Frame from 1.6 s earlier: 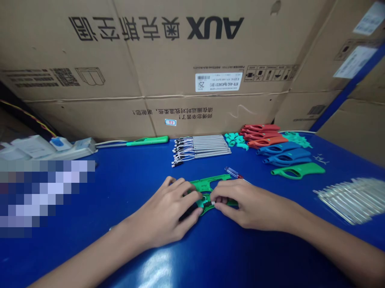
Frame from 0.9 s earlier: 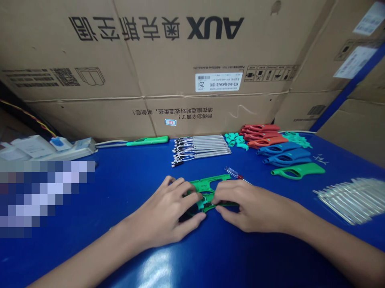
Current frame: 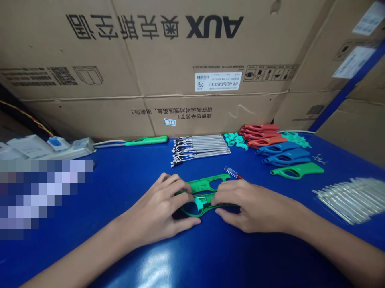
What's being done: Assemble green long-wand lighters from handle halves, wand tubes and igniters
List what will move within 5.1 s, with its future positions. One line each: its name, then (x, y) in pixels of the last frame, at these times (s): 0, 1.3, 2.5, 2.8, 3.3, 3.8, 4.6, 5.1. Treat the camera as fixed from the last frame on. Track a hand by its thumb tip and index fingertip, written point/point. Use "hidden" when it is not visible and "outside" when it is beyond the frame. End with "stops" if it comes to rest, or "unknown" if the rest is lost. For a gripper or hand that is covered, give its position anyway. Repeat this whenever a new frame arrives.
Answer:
metal wand tube: hidden (157, 212) (159, 208) (165, 207) (166, 213) (166, 213) (162, 212) (162, 211)
left hand: (199, 219)/(193, 205) (170, 210)/(168, 212) (170, 207)/(169, 214) (177, 208)/(179, 207) (185, 206)/(187, 211) (184, 212)/(185, 216) (181, 209)/(189, 212) (175, 208)/(175, 218)
right hand: (218, 212)/(214, 214) (213, 216)/(208, 211) (217, 203)/(211, 204) (217, 199)/(211, 198) (213, 201)/(212, 207) (212, 201)/(209, 205) (216, 201)/(204, 205) (219, 201)/(205, 204)

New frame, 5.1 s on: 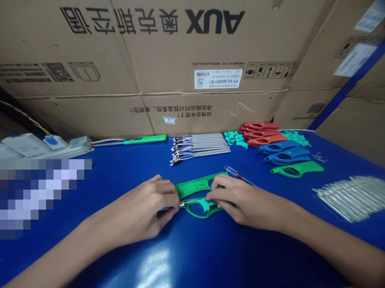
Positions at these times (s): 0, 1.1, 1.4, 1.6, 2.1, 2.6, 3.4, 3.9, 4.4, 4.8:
metal wand tube: (161, 210) (130, 212) (119, 213) (122, 210) (123, 209) (123, 209) (122, 209) (122, 208) (129, 206) (129, 206)
left hand: (175, 207)/(174, 217) (192, 215)/(198, 206) (193, 215)/(199, 209) (192, 215)/(198, 209) (191, 214)/(197, 208) (192, 215)/(199, 208) (191, 215)/(195, 209) (193, 216)/(199, 206) stops
right hand: (219, 200)/(205, 203) (213, 206)/(205, 206) (210, 211)/(204, 208) (213, 204)/(205, 209) (216, 202)/(208, 209) (217, 202)/(205, 206) (219, 201)/(205, 209) (221, 207)/(208, 211) (218, 208)/(206, 208) (217, 206)/(209, 210)

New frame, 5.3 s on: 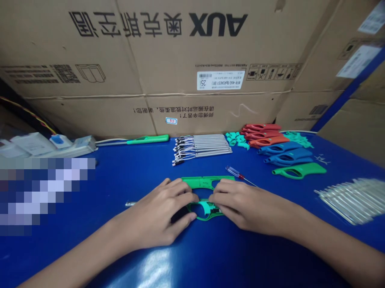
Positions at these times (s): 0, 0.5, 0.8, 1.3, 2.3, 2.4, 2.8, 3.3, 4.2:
metal wand tube: (131, 204) (132, 204) (132, 204) (130, 204) (131, 203) (130, 204) (130, 204) (179, 203) (174, 200)
green handle cover half: (208, 182) (208, 182) (208, 182) (208, 182) (208, 182) (208, 182) (208, 182) (210, 179) (233, 159)
left hand: (194, 214)/(198, 208) (193, 214)/(200, 206) (193, 213)/(201, 205) (193, 213)/(200, 206) (192, 212)/(194, 207) (192, 213)/(194, 207) (193, 214)/(194, 207) (187, 212)/(191, 201) (178, 201)/(181, 205)
right hand: (219, 206)/(212, 211) (214, 202)/(211, 205) (214, 202)/(208, 203) (214, 200)/(209, 204) (223, 208)/(209, 214) (223, 207)/(211, 214) (224, 193)/(213, 196) (223, 184)/(216, 178) (235, 169)/(239, 139)

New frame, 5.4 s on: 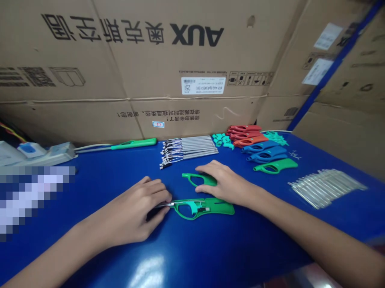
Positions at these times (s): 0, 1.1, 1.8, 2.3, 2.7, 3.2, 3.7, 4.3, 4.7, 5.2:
metal wand tube: (162, 206) (152, 209) (110, 215) (110, 215) (110, 214) (110, 215) (110, 214) (110, 215) (110, 214) (118, 213)
clear plastic fuel tank: hidden (267, 191) (210, 190) (214, 190) (215, 187) (216, 187) (215, 187) (216, 187) (214, 192) (212, 200)
left hand: (166, 205)/(168, 210) (161, 207)/(160, 211) (181, 213)/(187, 207) (180, 212)/(187, 206) (180, 211)/(186, 208) (180, 212)/(187, 207) (180, 211)/(187, 207) (180, 212)/(187, 208) (183, 212)/(191, 200) (188, 224)/(197, 212)
right hand: (195, 190)/(193, 170) (265, 187)/(257, 176) (200, 201)/(195, 191) (202, 193)/(198, 190) (201, 191)/(196, 183) (206, 188)/(206, 188) (204, 189)/(201, 184) (204, 189)/(205, 187) (202, 196)/(202, 189) (207, 207)/(201, 207)

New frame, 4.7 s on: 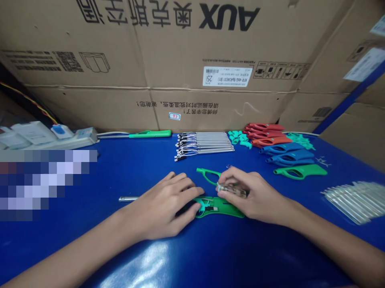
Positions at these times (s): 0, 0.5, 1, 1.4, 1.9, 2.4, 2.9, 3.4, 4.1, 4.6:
metal wand tube: (130, 198) (138, 198) stops
clear plastic fuel tank: (232, 190) (229, 198) (230, 194) (228, 195) (227, 198) (230, 193) (230, 200) stops
left hand: (199, 206)/(207, 195) (204, 219)/(213, 208) (206, 217)/(213, 205) (206, 204)/(211, 198) (208, 205)/(213, 207) (208, 215)/(213, 203) (209, 216)/(214, 207) (210, 217)/(216, 206) stops
right hand: (219, 192)/(219, 185) (224, 204)/(217, 203) (223, 200)/(219, 196) (221, 201)/(223, 198) (216, 206)/(216, 202) (224, 200)/(219, 196) (224, 205)/(218, 204) (222, 203)/(218, 202) stops

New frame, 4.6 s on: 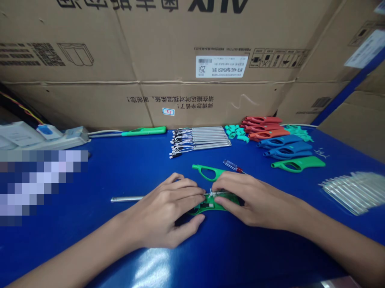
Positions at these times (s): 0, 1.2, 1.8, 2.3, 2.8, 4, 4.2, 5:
left hand: (204, 214)/(212, 204) (204, 218)/(210, 207) (201, 199)/(204, 200) (200, 199)/(204, 204) (200, 200)/(204, 205) (200, 201)/(203, 207) (201, 201)/(204, 208) (202, 202)/(206, 196)
right hand: (218, 200)/(213, 198) (216, 201)/(212, 200) (215, 204)/(209, 200) (214, 204)/(209, 203) (212, 205)/(209, 203) (210, 206)/(207, 203) (211, 207)/(208, 203) (214, 201)/(209, 199)

